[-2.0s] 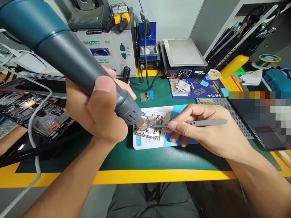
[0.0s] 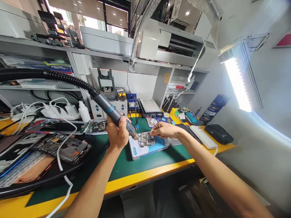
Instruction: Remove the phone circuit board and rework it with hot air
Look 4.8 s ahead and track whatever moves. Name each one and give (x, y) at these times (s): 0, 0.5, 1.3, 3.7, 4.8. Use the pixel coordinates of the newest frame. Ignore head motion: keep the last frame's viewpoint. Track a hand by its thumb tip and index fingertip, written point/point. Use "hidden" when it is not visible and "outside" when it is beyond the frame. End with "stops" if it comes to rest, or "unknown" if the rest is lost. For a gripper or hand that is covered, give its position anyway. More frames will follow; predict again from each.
grey and teal hot air gun: (112, 113) (115, 114) (125, 108) (130, 114) (122, 107)
metal tweezers: (154, 130) (170, 127) (160, 125) (165, 133) (161, 139)
left hand: (123, 116)/(123, 112) (127, 119)/(124, 115) (137, 116)/(137, 114) (139, 120)/(138, 118) (134, 116)/(132, 113)
right hand: (150, 133)/(149, 132) (158, 117)/(157, 120) (158, 126)/(157, 127) (161, 137)/(160, 138) (147, 150)/(155, 138)

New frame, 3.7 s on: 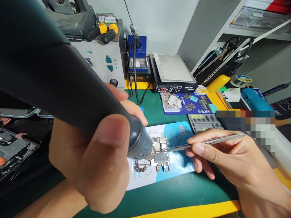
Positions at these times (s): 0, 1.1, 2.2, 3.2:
metal tweezers: (205, 143) (195, 165) (201, 175) (195, 165)
right hand: (192, 151)/(187, 148) (153, 178)/(178, 153) (162, 187)/(181, 166) (158, 183)/(178, 159)

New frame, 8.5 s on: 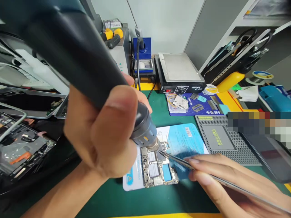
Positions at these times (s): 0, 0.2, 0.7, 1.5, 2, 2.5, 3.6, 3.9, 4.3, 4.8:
metal tweezers: (214, 178) (218, 179) (212, 174) (207, 169) (211, 171) (213, 168) (210, 171) (215, 174) (217, 175) (213, 170)
right hand: (200, 171)/(195, 172) (194, 172)/(190, 177) (198, 170)/(186, 167) (196, 166)/(184, 164) (198, 167)/(187, 169) (196, 167)/(190, 170) (198, 174)/(186, 162) (200, 176)/(187, 162) (200, 176)/(187, 165) (196, 165)/(188, 163)

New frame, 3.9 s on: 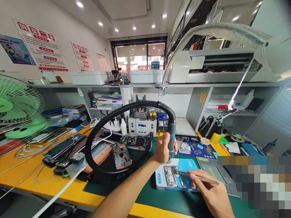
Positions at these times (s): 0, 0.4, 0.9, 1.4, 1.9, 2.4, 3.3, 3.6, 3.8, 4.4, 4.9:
grey and teal hot air gun: (171, 139) (171, 139) (168, 136) (172, 139) (167, 138) (165, 136) (163, 134) stops
metal tweezers: (198, 177) (198, 176) (198, 178) (196, 177) (197, 177) (195, 176) (191, 172) (193, 173) (199, 165) (203, 169) (185, 168)
phone circuit board: (174, 177) (174, 177) (174, 177) (174, 177) (174, 177) (173, 174) (172, 172) (172, 171) (172, 172) stops
left hand: (175, 137)/(178, 138) (174, 135)/(178, 135) (161, 129)/(175, 142) (165, 131)/(178, 145) (160, 131)/(174, 144) (158, 130)/(173, 142) (156, 128)/(170, 140) stops
right hand: (190, 174)/(187, 176) (189, 173)/(187, 177) (189, 173)/(188, 177) (189, 172)/(187, 171) (189, 173)/(188, 174) (189, 173)/(189, 176) (183, 170)/(182, 173) (185, 169)/(184, 172) (191, 163)/(191, 164) (193, 164)/(195, 170) (180, 169)/(178, 171)

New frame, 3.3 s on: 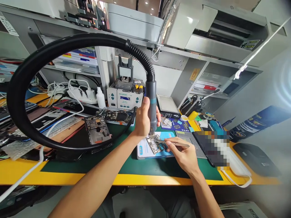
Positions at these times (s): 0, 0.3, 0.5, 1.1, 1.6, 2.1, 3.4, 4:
metal tweezers: (173, 143) (175, 144) (181, 137) (184, 140) (169, 140) (168, 138) (183, 129) (172, 125)
right hand: (166, 142)/(164, 145) (168, 140)/(166, 143) (175, 136)/(173, 137) (176, 136)/(175, 141) (164, 141)/(161, 142) (163, 138)/(160, 139) (179, 126)/(176, 129) (170, 122)/(170, 126)

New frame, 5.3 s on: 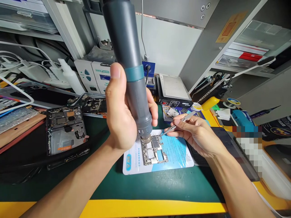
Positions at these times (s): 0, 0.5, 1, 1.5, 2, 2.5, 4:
metal tweezers: (178, 124) (182, 123) (188, 129) (190, 135) (190, 135) (190, 145) (186, 151)
left hand: (110, 58)/(154, 105) (111, 60)/(155, 103) (111, 60)/(153, 106) (109, 63)/(153, 105) (109, 61)/(153, 104) (105, 57)/(150, 106) (117, 60)/(154, 102)
right hand: (173, 120)/(174, 122) (177, 120)/(176, 119) (179, 131)/(177, 138) (179, 138)/(174, 141) (179, 138)/(176, 141) (174, 147)/(168, 141) (173, 149)/(161, 145)

